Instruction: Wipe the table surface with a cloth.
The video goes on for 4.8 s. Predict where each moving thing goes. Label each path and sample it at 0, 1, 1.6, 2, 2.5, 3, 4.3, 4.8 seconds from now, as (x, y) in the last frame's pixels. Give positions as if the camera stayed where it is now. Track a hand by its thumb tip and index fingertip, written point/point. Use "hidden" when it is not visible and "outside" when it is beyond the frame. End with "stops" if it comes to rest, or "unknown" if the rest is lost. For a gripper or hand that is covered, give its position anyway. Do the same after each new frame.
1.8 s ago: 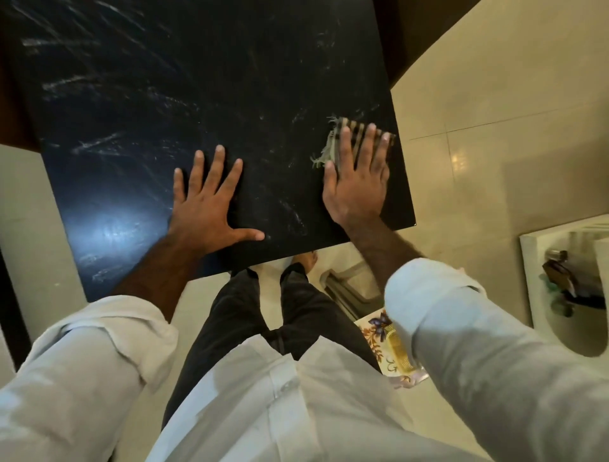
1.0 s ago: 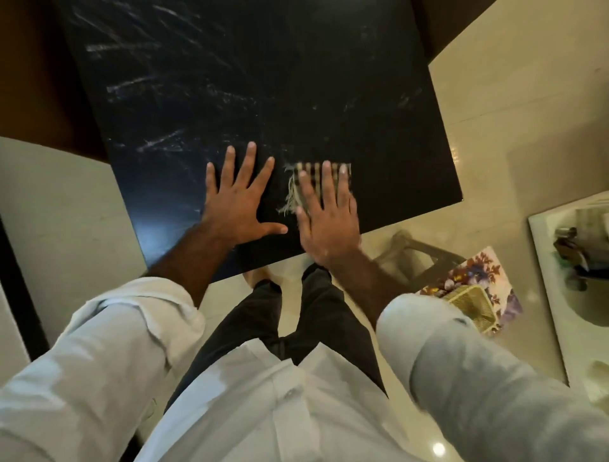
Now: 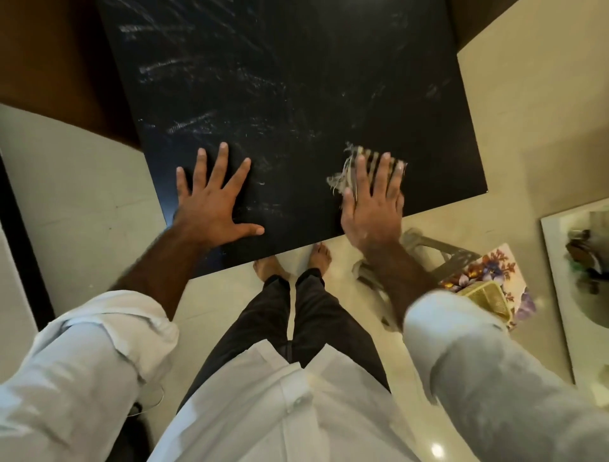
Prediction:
checkered cloth with frayed edge: (372, 173) (253, 195) (252, 198) (225, 227) (245, 224) (225, 191) (346, 126) (350, 154)
left hand: (264, 232)/(245, 155) (245, 239)/(213, 164) (296, 199)/(268, 164) (267, 231)/(246, 197) (287, 236)/(273, 198) (267, 199)/(247, 162) (382, 142)/(374, 105) (300, 174)/(281, 141)
right hand: (346, 190)/(367, 156) (232, 225)/(234, 181) (336, 172)/(345, 143) (327, 179)/(338, 141) (316, 182)/(329, 141) (316, 181)/(328, 141) (383, 151)/(401, 125) (326, 177)/(337, 136)

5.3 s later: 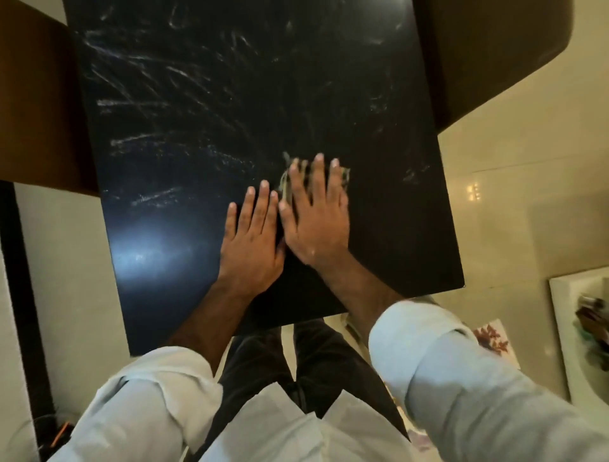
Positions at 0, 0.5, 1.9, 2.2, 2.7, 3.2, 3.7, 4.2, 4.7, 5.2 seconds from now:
checkered cloth with frayed edge: (316, 182) (395, 144) (248, 205) (287, 186) (255, 204) (158, 217) (123, 208) (152, 209) (132, 216) (231, 255)
left hand: (286, 235)/(270, 194) (291, 234)/(275, 193) (218, 248)/(183, 207) (193, 256)/(158, 215) (174, 268)/(125, 230) (165, 289)/(119, 255) (162, 291)/(112, 257) (181, 200)/(152, 166) (158, 207)/(128, 177) (263, 263)/(246, 224)
right hand: (286, 203)/(301, 166) (361, 152)/(390, 121) (226, 229)/(234, 186) (258, 200)/(283, 164) (229, 226)/(249, 187) (140, 244)/(139, 198) (96, 234)/(101, 191) (256, 226)/(277, 199) (288, 203)/(313, 173) (288, 206)/(307, 174)

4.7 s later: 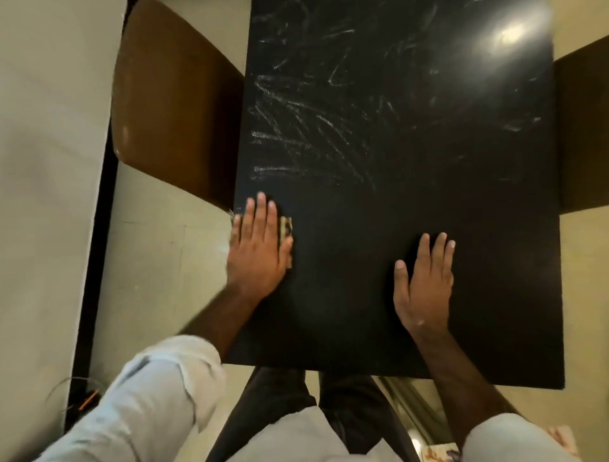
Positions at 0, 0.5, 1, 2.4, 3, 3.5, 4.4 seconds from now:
checkered cloth with frayed edge: (262, 238) (337, 295) (399, 202) (327, 183) (415, 185) (443, 158) (404, 190)
left hand: (287, 236)/(266, 203) (367, 311)/(357, 269) (429, 213)/(420, 174) (352, 172)/(324, 149) (354, 196)/(337, 165) (354, 197)/(336, 165) (326, 205)/(300, 175)
right hand: (403, 261)/(431, 238) (403, 264)/(426, 237) (423, 239)/(444, 212) (426, 240)/(448, 212) (377, 200)/(398, 165) (402, 170)/(427, 139) (377, 199)/(391, 170)

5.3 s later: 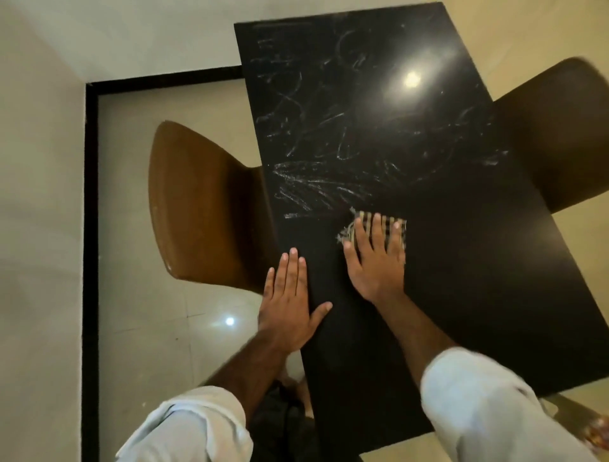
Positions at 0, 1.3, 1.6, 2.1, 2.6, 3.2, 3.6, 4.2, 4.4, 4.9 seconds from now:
checkered cloth with frayed edge: (377, 237) (352, 292) (315, 268) (275, 279) (188, 173) (141, 16) outside (255, 60) (273, 115) (293, 155)
left hand: (330, 299)/(299, 256) (277, 284)/(290, 225) (266, 264)/(291, 224) (244, 287)/(274, 238) (102, 154)/(120, 99) (76, 11)/outside outside (248, 33)/(290, 26) (263, 65)/(305, 63) (276, 101)/(322, 101)
right hand: (349, 244)/(362, 218) (319, 290)/(349, 270) (275, 292)/(304, 247) (274, 297)/(279, 267) (192, 187)/(211, 155) (136, 35)/(142, 4) outside (237, 57)/(269, 66) (257, 118)/(286, 121) (285, 124)/(308, 156)

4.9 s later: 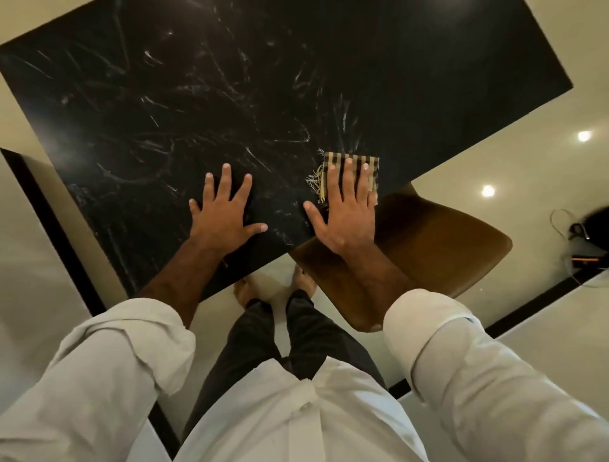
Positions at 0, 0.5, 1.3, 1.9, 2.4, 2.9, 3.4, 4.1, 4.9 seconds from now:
checkered cloth with frayed edge: (348, 178) (367, 158) (309, 182) (295, 153) (292, 105) (318, 75) (339, 75) (291, 65) (274, 208)
left hand: (267, 229)/(249, 173) (266, 227)/(249, 171) (261, 228)/(247, 164) (257, 219)/(241, 151) (259, 172)/(233, 127) (253, 171)/(221, 119) (249, 172)/(221, 118) (246, 175)/(221, 119) (230, 194)/(221, 158)
right hand: (307, 202)/(338, 164) (322, 177)/(355, 144) (278, 216)/(296, 174) (262, 182)/(280, 143) (272, 128)/(282, 96) (295, 94)/(307, 66) (316, 91)/(331, 67) (270, 85)/(280, 56) (262, 235)/(263, 199)

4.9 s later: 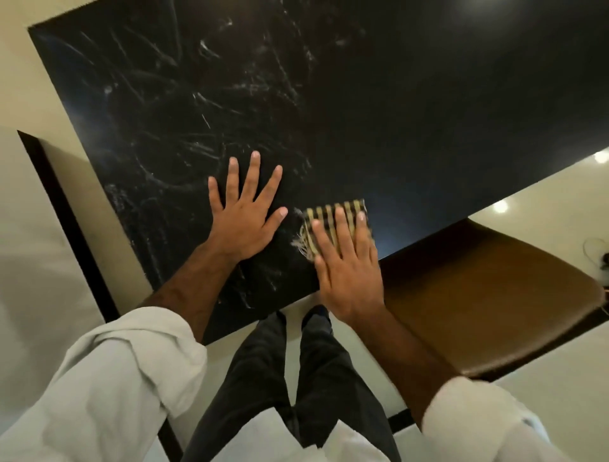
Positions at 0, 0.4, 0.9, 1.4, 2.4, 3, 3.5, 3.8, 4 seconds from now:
checkered cloth with frayed edge: (335, 230) (349, 202) (367, 184) (356, 214) (235, 254) (251, 266) (231, 250) (170, 304) (146, 217)
left hand: (285, 209)/(277, 168) (262, 224)/(256, 185) (260, 224)/(255, 186) (212, 211)/(203, 168) (200, 210)/(203, 171) (274, 282)/(264, 238) (256, 260)/(238, 218) (192, 311)/(174, 272) (166, 220)/(139, 186)
right hand: (318, 258)/(324, 218) (324, 218)/(341, 183) (340, 198)/(358, 166) (330, 227)/(348, 196) (211, 277)/(223, 238) (305, 217)/(316, 193) stops

